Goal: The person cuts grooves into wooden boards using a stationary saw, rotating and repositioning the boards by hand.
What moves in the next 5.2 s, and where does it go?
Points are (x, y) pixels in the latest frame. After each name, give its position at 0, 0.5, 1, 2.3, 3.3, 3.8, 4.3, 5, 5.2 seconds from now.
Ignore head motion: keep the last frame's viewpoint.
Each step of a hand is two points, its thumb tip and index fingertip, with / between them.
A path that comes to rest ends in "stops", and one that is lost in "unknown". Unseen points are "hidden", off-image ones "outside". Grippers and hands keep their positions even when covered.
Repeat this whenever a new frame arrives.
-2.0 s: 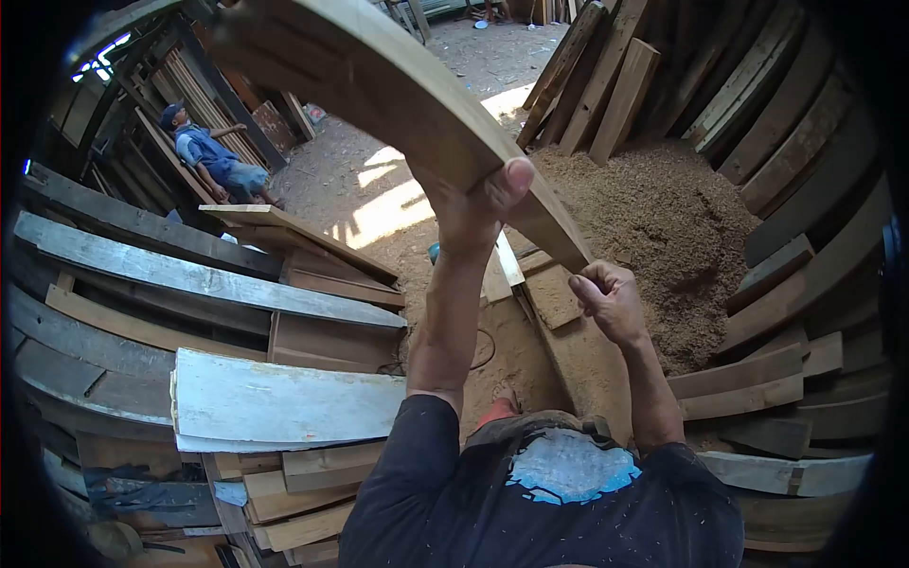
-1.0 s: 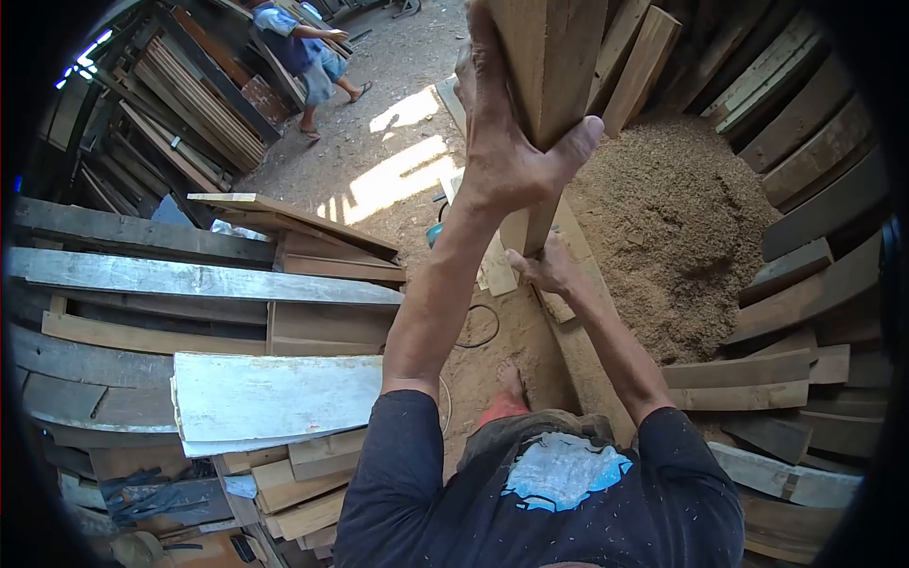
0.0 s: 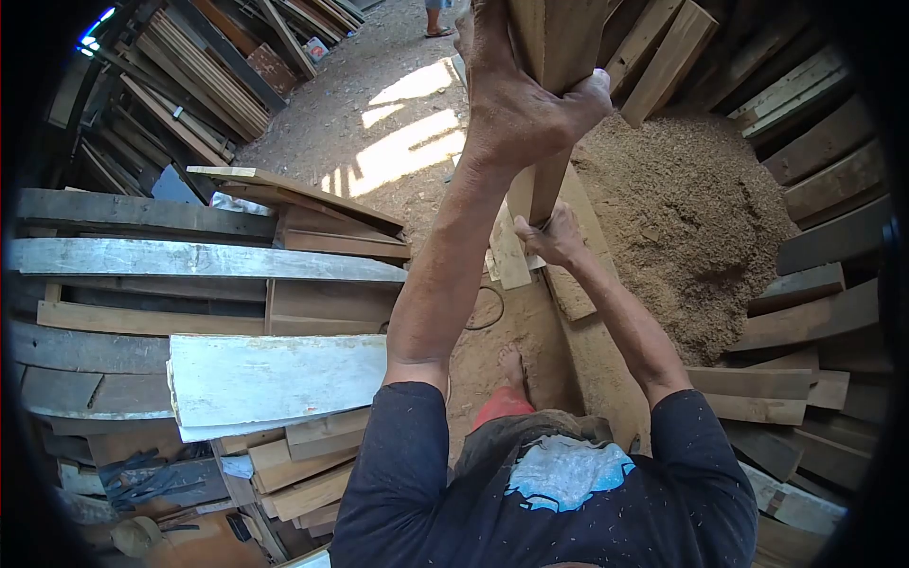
long wooden board with grooved end: (557, 68) (543, 52) (526, 35) (481, 24) (557, 161) (591, 123) (574, 120) (555, 105) (549, 102)
left hand: (580, 77)/outside (558, 54)/outside (537, 28)/outside outside (592, 77)/outside (635, 178)/(531, 19) (613, 159)/(500, 1) (581, 131)/outside (571, 119)/outside
right hand: (519, 224)/(530, 221) (513, 207)/(523, 205) (505, 186)/(516, 182) (471, 109)/(482, 103) (576, 216)/(562, 164) (545, 265)/(554, 254) (528, 251)/(540, 251) (519, 233)/(530, 219) (517, 226)/(526, 211)

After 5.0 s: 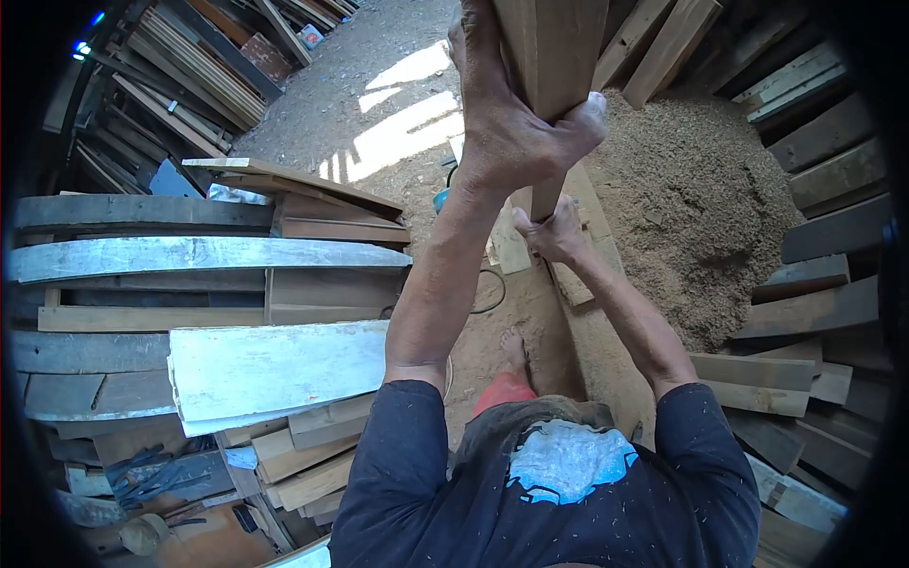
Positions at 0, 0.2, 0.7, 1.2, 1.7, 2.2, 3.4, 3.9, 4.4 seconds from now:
long wooden board with grooved end: (552, 82) (546, 80) (533, 59) (521, 46) (504, 32) (495, 62) outside (635, 91) (631, 299)
left hand: (579, 108)/outside (568, 96)/outside (551, 69)/outside (534, 42)/outside (513, 18)/outside (501, 2)/outside outside (406, 203)/(272, 173) (458, 391)/(421, 360)
right hand: (518, 216)/(529, 202) (515, 209)/(525, 194) (508, 191)/(518, 168) (502, 167)/(512, 169) (492, 145)/(505, 146) (486, 134)/(500, 95) (459, 75)/(474, 76) (744, 105)/(715, 69) (767, 245)/(733, 189)

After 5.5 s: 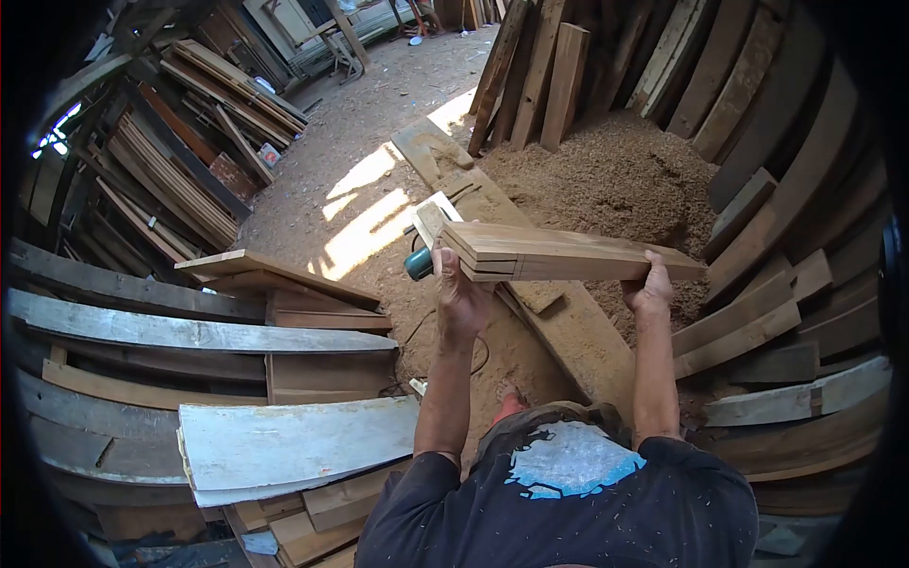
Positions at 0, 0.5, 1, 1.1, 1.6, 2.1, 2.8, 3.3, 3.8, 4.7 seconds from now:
long wooden board with grooved end: (571, 254) (606, 267) (628, 277) (629, 276) (638, 294) (654, 318) (652, 322) (654, 286) (664, 212) (652, 198)
left hand: (442, 256)/(450, 226) (529, 232)/(529, 202) (553, 233)/(548, 201) (549, 230)/(547, 200) (528, 237)/(540, 235) (574, 265)/(583, 261) (613, 281)/(603, 247) (523, 276)/(542, 267) (507, 290)/(528, 293) (551, 295)/(550, 299)
right hand: (648, 249)/(645, 248) (671, 289)/(665, 288) (678, 299)/(672, 301) (677, 297)/(672, 300) (673, 300)/(673, 304) (696, 325)/(692, 324) (686, 340)/(681, 339) (705, 285)/(706, 279) (686, 197)/(697, 186) (687, 182)/(657, 166)

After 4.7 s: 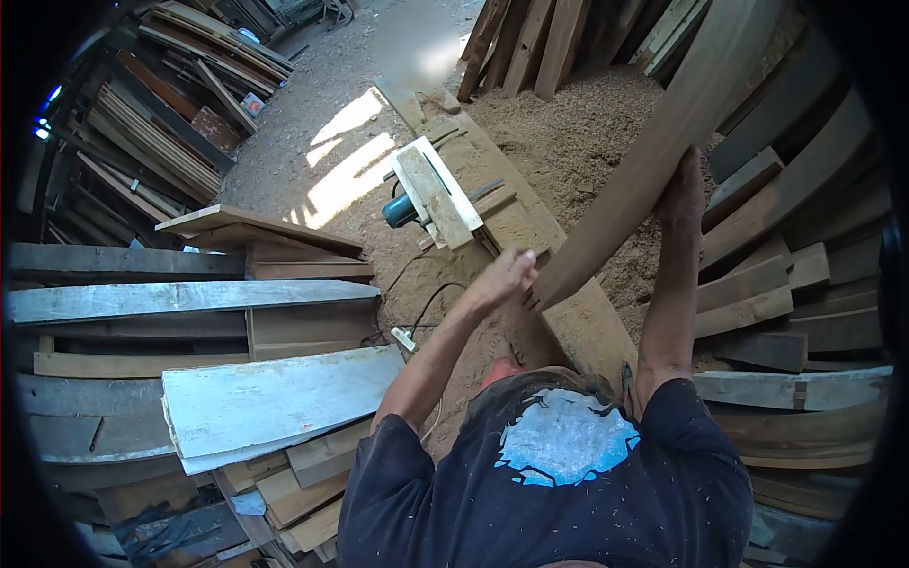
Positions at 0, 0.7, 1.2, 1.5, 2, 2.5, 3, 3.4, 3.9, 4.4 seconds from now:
long wooden board with grooved end: (653, 159) (485, 48) (472, 65) (456, 49) (431, 43) (426, 37) (419, 34) (406, 27) (396, 32) (388, 41)
left hand: (534, 253)/(533, 256) (540, 39)/outside (496, 81)/outside (477, 46)/outside (434, 39)/outside (427, 32)/outside (417, 31)/outside (409, 23)/outside (396, 8)/outside outside
right hand: (695, 148)/(661, 125) (477, 172)/(487, 148) (468, 202)/(473, 193) (459, 196)/(464, 190) (448, 184)/(456, 179) (444, 177)/(448, 169) (439, 170)/(445, 165) (432, 159)/(438, 155) (418, 145)/(426, 139) (407, 128)/(413, 122)

